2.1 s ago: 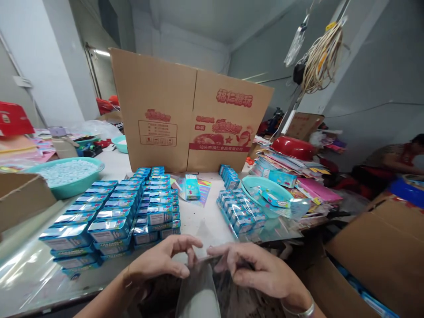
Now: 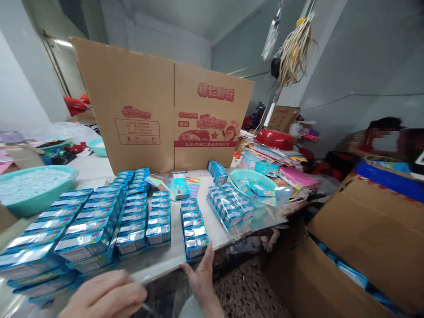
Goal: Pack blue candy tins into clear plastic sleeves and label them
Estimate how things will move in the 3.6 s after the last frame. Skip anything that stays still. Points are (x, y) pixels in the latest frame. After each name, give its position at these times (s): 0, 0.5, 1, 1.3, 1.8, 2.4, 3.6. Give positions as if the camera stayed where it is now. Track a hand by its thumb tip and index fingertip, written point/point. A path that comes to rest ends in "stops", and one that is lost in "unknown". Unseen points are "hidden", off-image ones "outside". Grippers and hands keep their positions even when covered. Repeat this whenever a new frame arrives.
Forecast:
tray of blue candy tins: (193, 227) (194, 228) (194, 228) (194, 228) (194, 228) (194, 228) (193, 199)
clear plastic sleeve: hidden (200, 301) (196, 293) (201, 302) (204, 313) (199, 296) (200, 168)
right hand: (184, 266)/(209, 244) (210, 278)/(209, 273) (215, 278)/(212, 262) (230, 285)/(226, 304) (227, 250)/(219, 253) (212, 240)/(215, 249) (201, 184)/(202, 190)

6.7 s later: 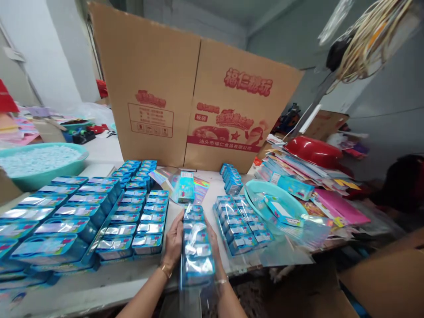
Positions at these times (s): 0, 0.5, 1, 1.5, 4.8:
tray of blue candy tins: (197, 245) (195, 246) (196, 250) (256, 210) (256, 210)
clear plastic sleeve: (197, 258) (195, 257) (196, 261) (261, 219) (261, 219)
left hand: (182, 221)/(186, 213) (185, 204)/(186, 212) (182, 202)/(184, 213) (172, 227)/(172, 219) unknown

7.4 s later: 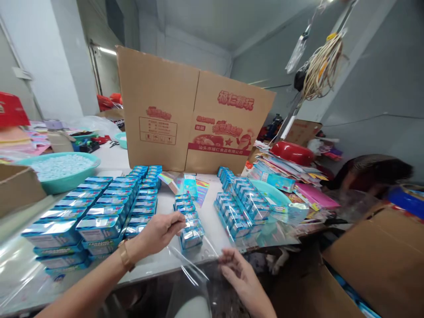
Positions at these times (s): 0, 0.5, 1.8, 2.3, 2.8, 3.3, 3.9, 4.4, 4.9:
tray of blue candy tins: (188, 221) (188, 221) hidden (190, 198) (187, 207) (187, 205) (186, 208) (187, 207) (186, 204)
clear plastic sleeve: (195, 269) (207, 282) hidden (195, 182) (192, 176) (192, 170) (192, 181) (189, 193) (186, 195)
right hand: (223, 262)/(220, 252) (217, 225)/(222, 237) unknown

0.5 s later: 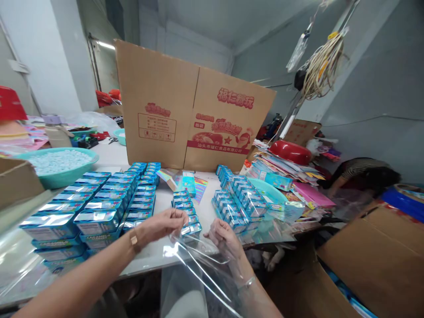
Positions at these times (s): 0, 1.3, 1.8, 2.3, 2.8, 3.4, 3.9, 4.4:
tray of blue candy tins: (185, 213) hidden (188, 194) (185, 203) (184, 201) (183, 204) (185, 203) (183, 200)
clear plastic sleeve: (202, 274) hidden (193, 179) (190, 173) (190, 167) (190, 177) (186, 189) (183, 192)

